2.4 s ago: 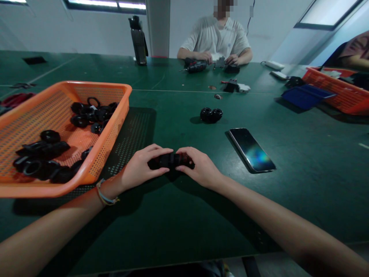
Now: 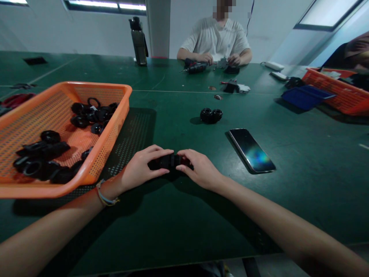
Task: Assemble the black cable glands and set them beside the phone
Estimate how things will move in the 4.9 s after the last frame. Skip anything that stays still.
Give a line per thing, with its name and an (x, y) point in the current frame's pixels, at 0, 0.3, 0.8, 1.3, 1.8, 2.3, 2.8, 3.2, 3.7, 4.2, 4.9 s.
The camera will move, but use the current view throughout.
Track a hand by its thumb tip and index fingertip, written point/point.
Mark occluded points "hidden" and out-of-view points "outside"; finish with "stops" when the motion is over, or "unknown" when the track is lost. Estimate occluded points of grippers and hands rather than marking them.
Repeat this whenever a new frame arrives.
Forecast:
left hand: (169, 169)/(173, 153) (169, 169)/(174, 154) (170, 170)/(172, 151) (172, 174)/(172, 158) (172, 176)/(172, 159) (173, 179)/(172, 160) (173, 182)/(172, 162) (173, 179)/(173, 161) (173, 177)/(172, 161) (174, 179)/(173, 163) (174, 181)/(174, 161)
right hand: (176, 167)/(174, 159) (176, 166)/(174, 161) (174, 171)/(171, 155) (173, 174)/(172, 159) (172, 175)/(172, 161) (173, 176)/(171, 163) (174, 175)/(171, 165) (172, 174)/(171, 165) (172, 178)/(172, 161) (172, 178)/(173, 164) (171, 177)/(172, 165)

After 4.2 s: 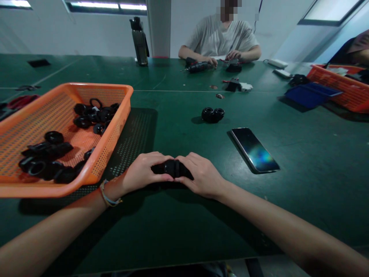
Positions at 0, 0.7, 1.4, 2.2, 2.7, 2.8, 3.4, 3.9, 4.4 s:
right hand: (174, 177)/(174, 164) (173, 177)/(173, 164) (173, 173)/(172, 163) (174, 175)/(173, 162) (174, 174)/(172, 163) (174, 174)/(173, 164) (175, 172)/(173, 169) (174, 175)/(172, 160) (177, 170)/(173, 156)

